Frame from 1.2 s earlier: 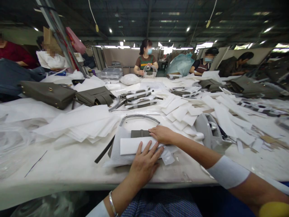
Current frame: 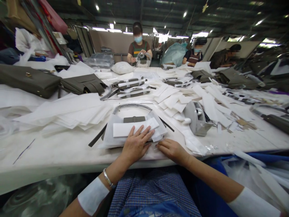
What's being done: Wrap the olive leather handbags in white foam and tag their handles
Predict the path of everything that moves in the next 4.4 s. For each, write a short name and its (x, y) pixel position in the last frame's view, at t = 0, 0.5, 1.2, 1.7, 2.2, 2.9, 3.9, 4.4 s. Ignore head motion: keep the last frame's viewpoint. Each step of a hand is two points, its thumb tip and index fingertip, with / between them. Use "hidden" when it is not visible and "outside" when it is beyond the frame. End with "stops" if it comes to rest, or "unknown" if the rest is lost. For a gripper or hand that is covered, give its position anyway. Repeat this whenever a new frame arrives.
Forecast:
small translucent white wrapping piece: (158, 137) (160, 155) (155, 132) (154, 136) (156, 137) (159, 157) (160, 152) (153, 131)
left hand: (150, 143)/(155, 130) (148, 141)/(155, 131) (147, 140)/(154, 131) (154, 143)/(155, 129) (153, 139)/(156, 133) (150, 139)/(155, 133) (149, 139)/(156, 132) (149, 139)/(152, 138)
right hand: (159, 148)/(156, 148) (165, 163)/(158, 162) (157, 134)/(155, 135) (159, 142)/(154, 140) (160, 142)/(155, 139) (162, 159)/(155, 152) (164, 151)/(156, 152) (154, 127)/(151, 128)

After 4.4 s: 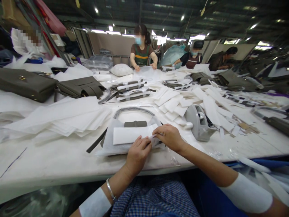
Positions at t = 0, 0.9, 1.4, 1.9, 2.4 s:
small translucent white wrapping piece: (154, 138) (156, 135) (155, 131) stops
strip of clear tape: hidden hidden hidden (205, 121) (228, 134)
left hand: (150, 147)/(154, 145) (148, 146)/(153, 142) (147, 146)/(154, 139) stops
right hand: (155, 133)/(153, 135) (153, 131)/(154, 131) (210, 120)/(208, 123) (206, 116)/(206, 119) (225, 135)/(221, 135)

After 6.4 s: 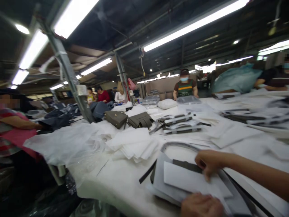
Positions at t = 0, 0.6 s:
right hand: (206, 182)/(205, 170) (203, 178)/(193, 160)

